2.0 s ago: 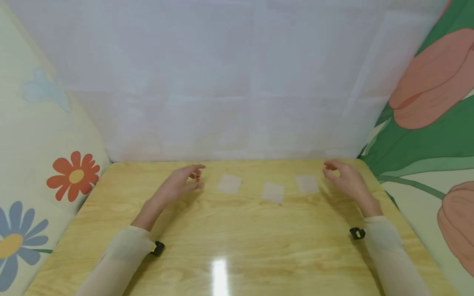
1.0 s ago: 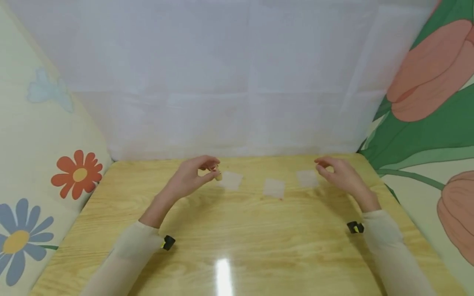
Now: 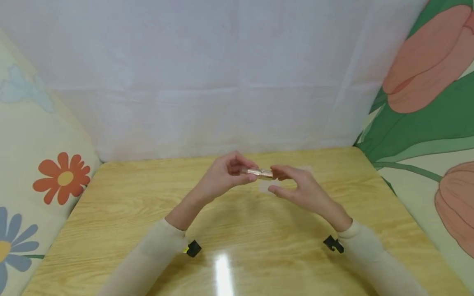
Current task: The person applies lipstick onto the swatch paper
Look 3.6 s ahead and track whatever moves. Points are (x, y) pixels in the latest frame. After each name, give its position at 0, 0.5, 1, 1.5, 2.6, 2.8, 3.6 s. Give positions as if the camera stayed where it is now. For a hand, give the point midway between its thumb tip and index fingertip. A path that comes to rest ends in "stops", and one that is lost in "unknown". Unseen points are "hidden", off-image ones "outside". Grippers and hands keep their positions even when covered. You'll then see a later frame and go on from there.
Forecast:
red lipstick in silver tube: (264, 173) (264, 180) (263, 182) (264, 182) (268, 177) (270, 173) (278, 165)
clear lipstick cap: (253, 172) (253, 178) (252, 182) (253, 182) (248, 173) (243, 169) (237, 151)
left hand: (239, 173) (243, 179) (246, 185) (246, 185) (239, 177) (235, 170) (230, 150)
right hand: (254, 178) (252, 182) (250, 185) (252, 185) (256, 181) (257, 177) (265, 169)

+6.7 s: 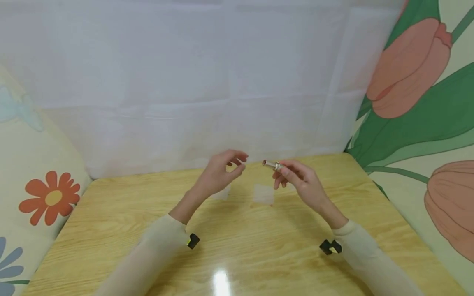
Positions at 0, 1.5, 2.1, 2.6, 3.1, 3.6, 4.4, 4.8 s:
red lipstick in silver tube: (275, 165) (269, 176) (265, 173) (266, 174) (265, 174) (265, 176) (272, 173) (277, 172)
left hand: (232, 161) (252, 177) (247, 172) (248, 172) (249, 174) (249, 175) (251, 176) (237, 172)
right hand: (262, 168) (260, 180) (255, 176) (255, 177) (256, 177) (255, 180) (263, 174) (270, 174)

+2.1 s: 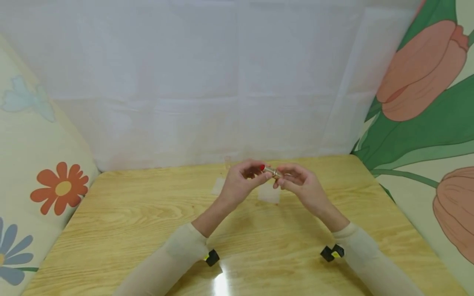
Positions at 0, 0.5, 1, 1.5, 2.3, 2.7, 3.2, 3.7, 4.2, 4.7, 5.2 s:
red lipstick in silver tube: (272, 172) (272, 173) (272, 173) (272, 175) (279, 173) (283, 172) (273, 167) (255, 169) (239, 171) (227, 174) (223, 176)
left hand: (254, 171) (255, 171) (256, 172) (255, 173) (257, 174) (243, 170) (217, 174) (207, 185) (206, 187) stops
right hand: (262, 175) (262, 176) (262, 176) (261, 179) (269, 173) (277, 173) (267, 163) (246, 162) (228, 164) (216, 168) (210, 172)

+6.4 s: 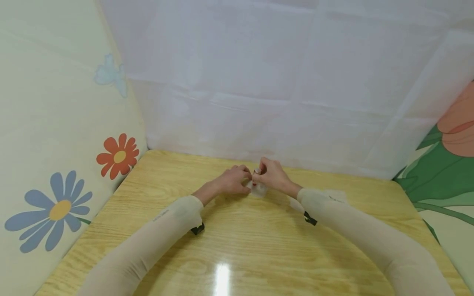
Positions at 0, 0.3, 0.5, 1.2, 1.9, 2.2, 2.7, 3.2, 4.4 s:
red lipstick in silver tube: (256, 178) (256, 179) (257, 181) (260, 185) (262, 185) (264, 184) (270, 179) (275, 177) (299, 173)
left hand: (237, 184) (237, 183) (237, 183) (237, 183) (237, 183) (237, 183) (238, 180) (240, 177) (263, 178)
right hand: (242, 173) (243, 176) (243, 177) (245, 181) (247, 182) (250, 180) (257, 174) (261, 172) (285, 169)

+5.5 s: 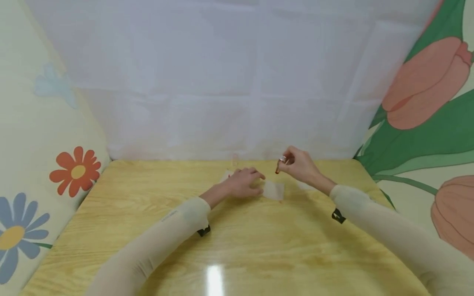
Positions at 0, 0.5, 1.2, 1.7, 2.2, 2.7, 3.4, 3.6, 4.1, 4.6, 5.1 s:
red lipstick in silver tube: (281, 165) (278, 171) (272, 178) (272, 178) (272, 178) (273, 182) (280, 186) (281, 188) (286, 182) (295, 177) (305, 173)
right hand: (265, 162) (264, 169) (259, 173) (259, 174) (259, 175) (259, 179) (265, 183) (267, 183) (273, 177) (281, 171) (290, 168)

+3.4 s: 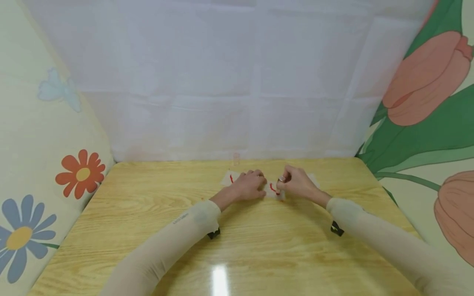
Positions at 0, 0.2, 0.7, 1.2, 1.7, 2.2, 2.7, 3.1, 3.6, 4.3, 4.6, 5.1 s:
red lipstick in silver tube: (281, 185) (281, 187) (286, 181) (296, 176) (306, 172) (310, 169) (311, 167) (309, 167) (307, 168) (304, 169) stops
left hand: (251, 187) (251, 187) (252, 187) (251, 185) (259, 183) (275, 184) (279, 180) (281, 180) stops
right hand: (266, 182) (267, 183) (273, 176) (282, 170) (290, 167) (296, 166) (297, 164) (295, 162) (293, 164) stops

